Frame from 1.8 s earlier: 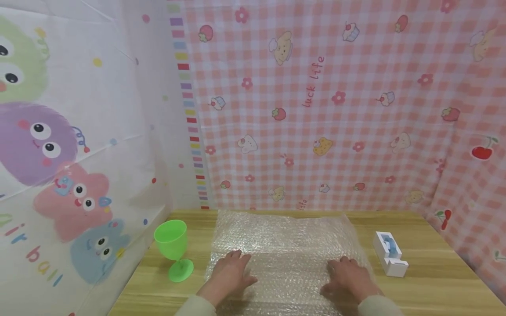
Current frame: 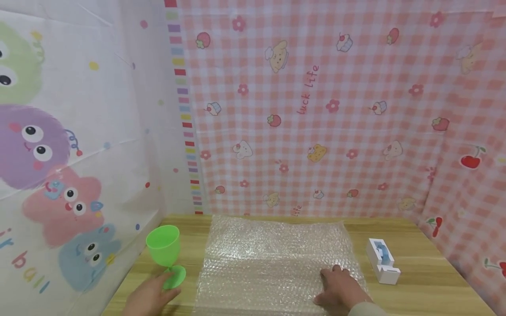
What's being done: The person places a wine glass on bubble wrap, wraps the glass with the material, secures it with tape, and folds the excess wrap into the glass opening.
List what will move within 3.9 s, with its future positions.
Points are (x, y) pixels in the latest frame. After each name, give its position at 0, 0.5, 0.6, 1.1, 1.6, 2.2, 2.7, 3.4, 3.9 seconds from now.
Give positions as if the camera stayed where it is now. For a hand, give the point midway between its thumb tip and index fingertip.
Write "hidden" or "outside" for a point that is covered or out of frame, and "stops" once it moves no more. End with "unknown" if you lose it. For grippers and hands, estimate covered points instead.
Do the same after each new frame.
green plastic wine glass: (166, 255) (166, 255) (166, 255) (167, 254) (167, 253) (169, 252) (169, 246) (177, 238) (186, 234)
left hand: (181, 275) (161, 262) (160, 258) (163, 247) (167, 244) (168, 241) (169, 235) (175, 226) (188, 227)

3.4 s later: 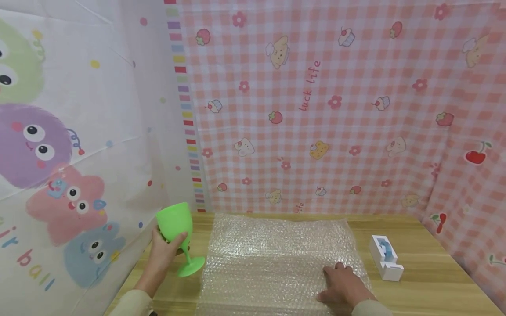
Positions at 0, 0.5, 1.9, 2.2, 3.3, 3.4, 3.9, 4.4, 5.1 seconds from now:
green plastic wine glass: (179, 236) (188, 232) (218, 265) stops
left hand: (178, 224) (191, 225) (214, 262) (214, 264) (214, 267) (213, 267) (214, 270) (210, 265) (216, 257)

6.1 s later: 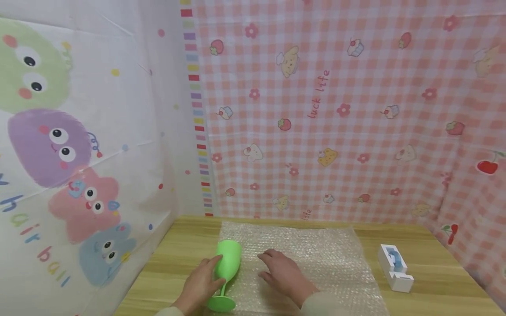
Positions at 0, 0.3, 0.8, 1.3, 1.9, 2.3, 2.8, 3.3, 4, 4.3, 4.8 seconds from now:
green plastic wine glass: (227, 271) (227, 271) (227, 271) (226, 271) (227, 271) (228, 272) (229, 272) (232, 272) (238, 271) (240, 271) (244, 271)
left hand: (224, 263) (225, 263) (225, 263) (225, 263) (207, 260) unknown
right hand: (257, 260) (247, 254) (236, 253) (228, 256) (229, 259) (229, 259) (233, 260) (235, 260) (242, 257) (245, 258) (249, 259)

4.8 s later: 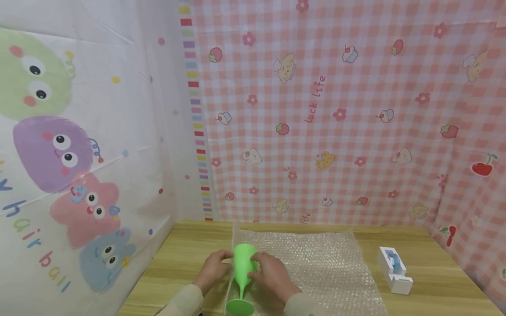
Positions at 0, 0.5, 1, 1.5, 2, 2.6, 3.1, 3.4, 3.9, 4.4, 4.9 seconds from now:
green plastic wine glass: (244, 275) (247, 276) (250, 275) (253, 275) (254, 275) (257, 275) (259, 276) stops
left hand: (233, 255) (240, 254) (244, 253) (248, 254) (251, 252) (254, 254) (257, 257) stops
right hand: (249, 262) (253, 264) (259, 262) (257, 259) (254, 250) (256, 255) (259, 254) (260, 256) stops

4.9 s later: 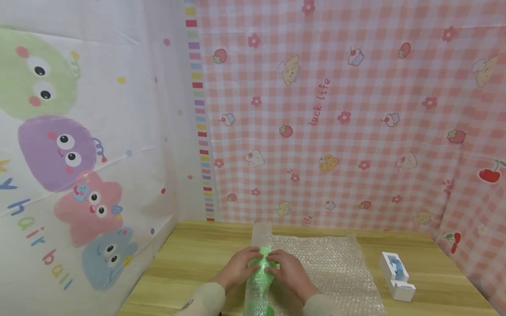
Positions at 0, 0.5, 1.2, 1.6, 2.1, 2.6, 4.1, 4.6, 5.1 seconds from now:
left hand: (260, 256) (263, 257) (265, 258) (267, 260) (270, 260) stops
right hand: (265, 259) (269, 260) (271, 260) (272, 260) (275, 260) (278, 262) (274, 262) (276, 262) (279, 262)

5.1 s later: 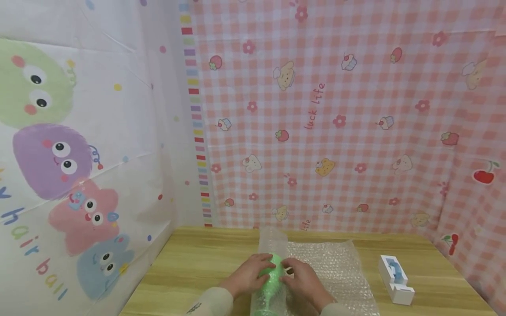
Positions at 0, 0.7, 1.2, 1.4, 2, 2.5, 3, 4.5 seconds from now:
clear bubble wrap sheet: (303, 278) (303, 279) (300, 279) (299, 279) (299, 279) (298, 280) (298, 279) (292, 279)

